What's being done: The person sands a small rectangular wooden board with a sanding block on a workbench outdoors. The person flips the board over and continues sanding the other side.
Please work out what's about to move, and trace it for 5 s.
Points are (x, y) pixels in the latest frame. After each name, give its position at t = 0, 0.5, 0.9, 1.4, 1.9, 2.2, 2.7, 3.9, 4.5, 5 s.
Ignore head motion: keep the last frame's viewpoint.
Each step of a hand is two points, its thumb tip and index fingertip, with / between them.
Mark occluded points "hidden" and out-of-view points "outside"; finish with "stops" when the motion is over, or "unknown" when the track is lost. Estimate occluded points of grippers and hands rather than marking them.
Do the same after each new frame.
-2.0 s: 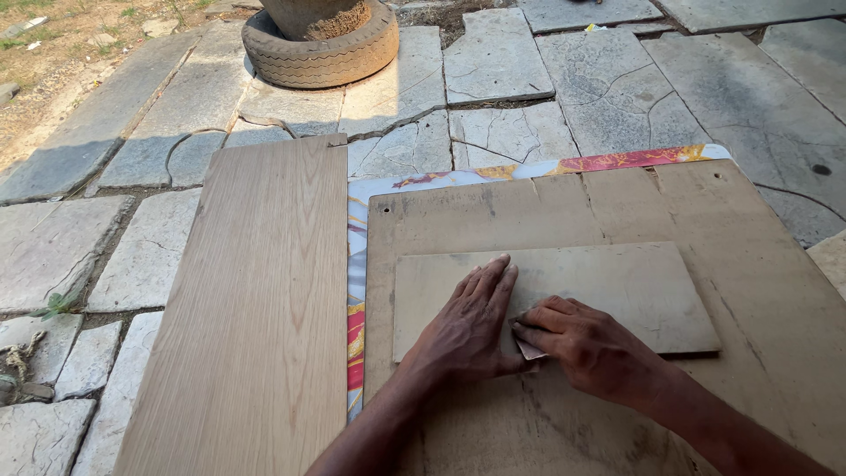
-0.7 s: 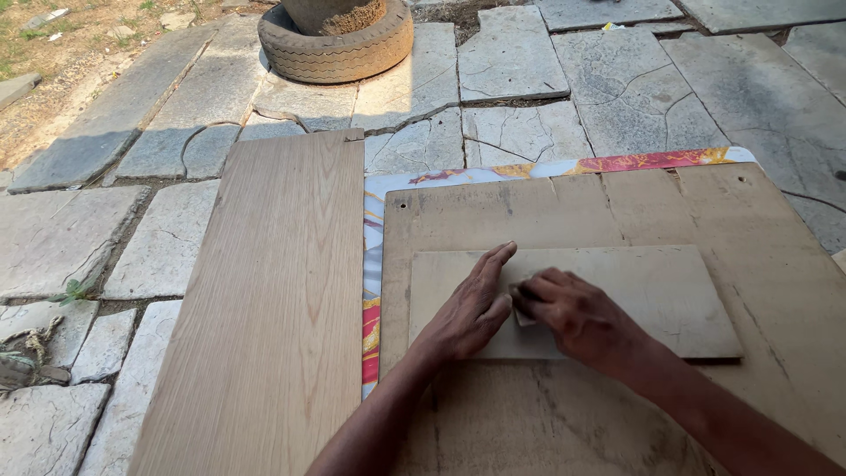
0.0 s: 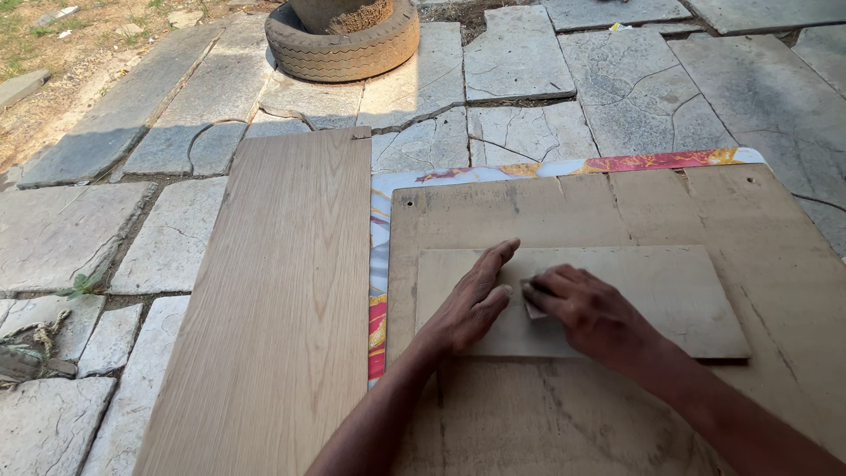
maroon sandpaper block: (538, 301) (540, 271) (528, 316) (540, 275) (532, 279) (522, 312) (523, 274) (491, 320) (503, 265) (478, 288)
left hand: (503, 293)/(512, 240) (502, 291)/(512, 240) (503, 285)/(511, 239) (498, 277)/(507, 235) (485, 290)/(489, 241) (463, 286)/(450, 247) (448, 284)/(448, 243) (445, 284)/(448, 243) (446, 281)/(449, 242) (428, 280)/(443, 237)
right hand: (553, 307)/(527, 290) (556, 276)/(527, 262) (535, 318)/(519, 304) (551, 289)/(528, 271) (535, 291)/(518, 276) (534, 316)/(510, 298) (528, 278)/(508, 267) (496, 316)/(479, 303) (507, 272)/(489, 259) (486, 292)/(462, 279)

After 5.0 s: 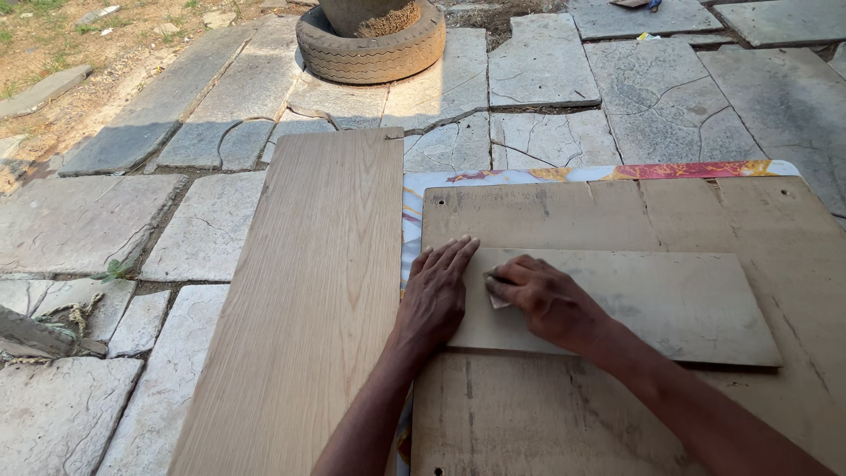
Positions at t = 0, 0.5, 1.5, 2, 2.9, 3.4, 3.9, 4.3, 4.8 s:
maroon sandpaper block: (502, 291) (489, 351) (487, 304) (554, 291) (594, 312) (620, 284) (642, 264) (645, 261) (580, 332)
right hand: (510, 295)/(486, 281) (499, 348)/(476, 335) (491, 309)/(470, 297) (561, 302)/(543, 285) (608, 329)/(581, 298) (629, 297)/(610, 273) (644, 271)/(631, 252) (649, 269)/(635, 249) (586, 340)/(571, 314)

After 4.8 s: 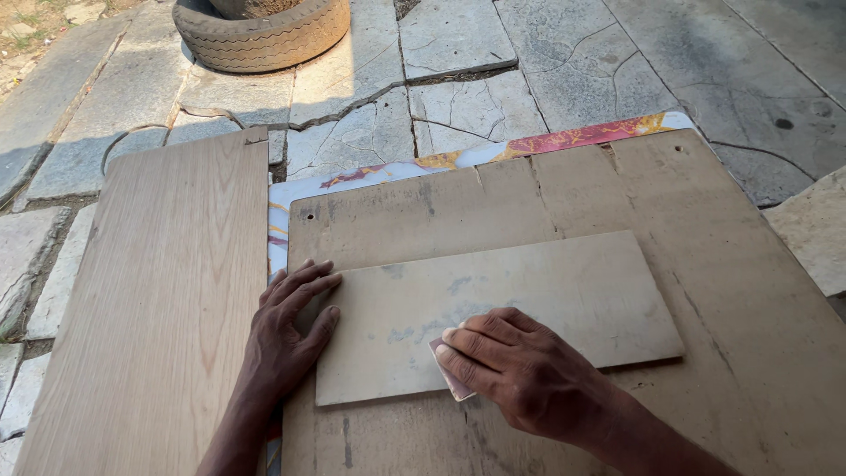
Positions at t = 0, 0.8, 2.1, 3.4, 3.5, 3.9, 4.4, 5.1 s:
small rectangular wooden board: (492, 315) (489, 319) (488, 307) (508, 255) (512, 247) (513, 248) (519, 284) (575, 312)
maroon sandpaper block: (456, 369) (458, 368) (666, 249) (694, 234) (704, 222) (685, 240) (678, 286) (746, 367)
left hand: (334, 311)/(338, 275) (340, 314)/(329, 268) (320, 302)/(301, 263) (288, 278)/(284, 263) (285, 273)/(281, 261) (280, 279)/(272, 264) (294, 313)/(285, 302) (338, 342)/(350, 321)
right hand: (466, 376)/(443, 350) (463, 379)/(448, 355) (667, 248)/(653, 239) (692, 237)/(691, 221) (697, 228)/(699, 210) (682, 246)/(686, 225) (683, 284)/(694, 275) (766, 358)/(746, 343)

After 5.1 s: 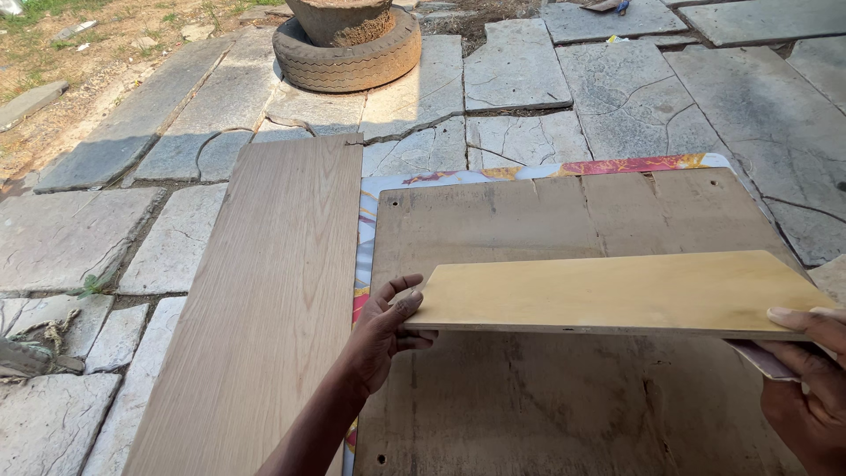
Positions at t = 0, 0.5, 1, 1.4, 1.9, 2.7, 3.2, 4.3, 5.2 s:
small rectangular wooden board: (615, 294) (588, 263) (530, 250) (536, 291) (545, 303) stops
maroon sandpaper block: (764, 360) (719, 321) (666, 294) (598, 290) (509, 349) (509, 313) (505, 294) (463, 310) (462, 273)
left hand: (415, 293)/(419, 285) (387, 284)/(399, 273) (388, 298)/(379, 264) (406, 325)/(395, 291) (426, 342)/(397, 304) (427, 355)/(407, 288) (430, 357)/(410, 287) (431, 361)/(401, 277) (439, 385)/(404, 276)
right hand: (783, 354)/(765, 338) (730, 302)/(714, 294) (664, 292)/(684, 253) (615, 310)/(600, 280) (537, 360)/(503, 337) (524, 328)/(493, 309) (508, 313)/(486, 294) (470, 331)/(446, 314) (472, 285)/(445, 274)

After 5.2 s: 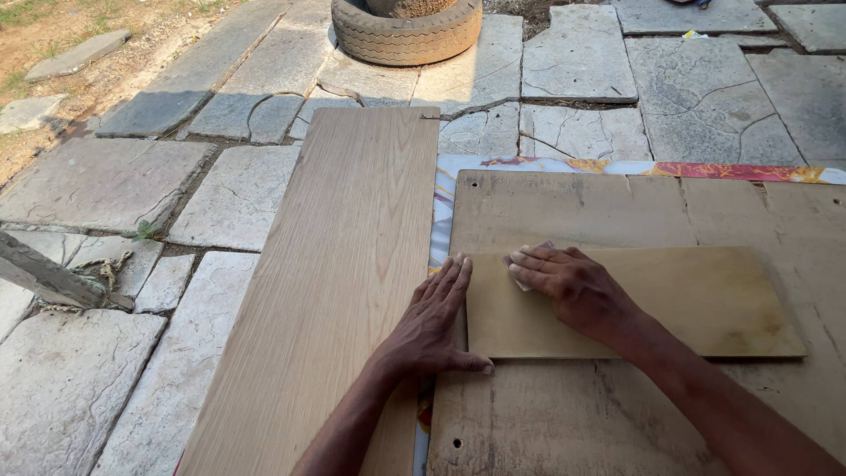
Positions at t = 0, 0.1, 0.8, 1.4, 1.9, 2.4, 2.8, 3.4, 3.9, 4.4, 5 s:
maroon sandpaper block: (530, 264) (515, 272) (494, 279) (493, 281) (484, 261) (495, 268) (507, 271) (586, 260) (487, 304) (511, 320) (471, 294)
left hand: (494, 376)/(466, 260) (493, 374)/(465, 260) (492, 373)/(462, 258) (492, 371)/(459, 255) (492, 373)/(461, 255) (492, 374)/(462, 255) (491, 371)/(461, 257) (490, 372)/(467, 261) (493, 361)/(474, 260) (499, 325)/(516, 305) (474, 294)/(477, 284)
right hand: (540, 279)/(512, 264) (522, 288)/(496, 273) (505, 286)/(479, 273) (502, 294)/(475, 285) (492, 270)/(469, 257) (503, 280)/(486, 257) (519, 287)/(504, 263) (594, 277)/(583, 258) (501, 323)/(476, 302) (562, 326)/(553, 308) (611, 319)/(605, 310)

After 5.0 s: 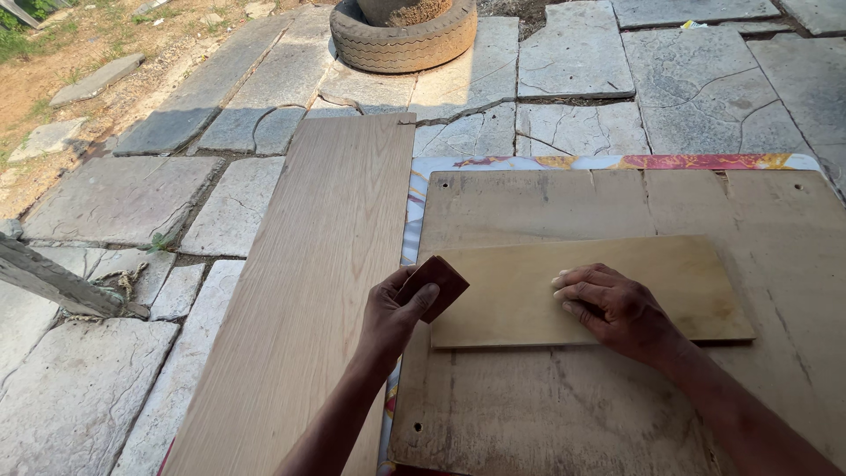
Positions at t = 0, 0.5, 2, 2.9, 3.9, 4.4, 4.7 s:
maroon sandpaper block: (434, 288) (446, 290) (499, 367) (508, 324) (533, 348) (508, 279) (527, 299)
left hand: (436, 288)/(439, 279) (450, 290)/(438, 270) (482, 358)/(502, 333) (492, 326)/(510, 297) (509, 327)/(534, 312) (502, 292)/(525, 270) (515, 307)/(539, 288)
right hand: (570, 308)/(565, 299) (567, 310)/(561, 302) (576, 293)/(573, 282) (572, 298)/(571, 287) (569, 301)/(568, 291) (595, 282)/(588, 273) (603, 278)/(595, 269)

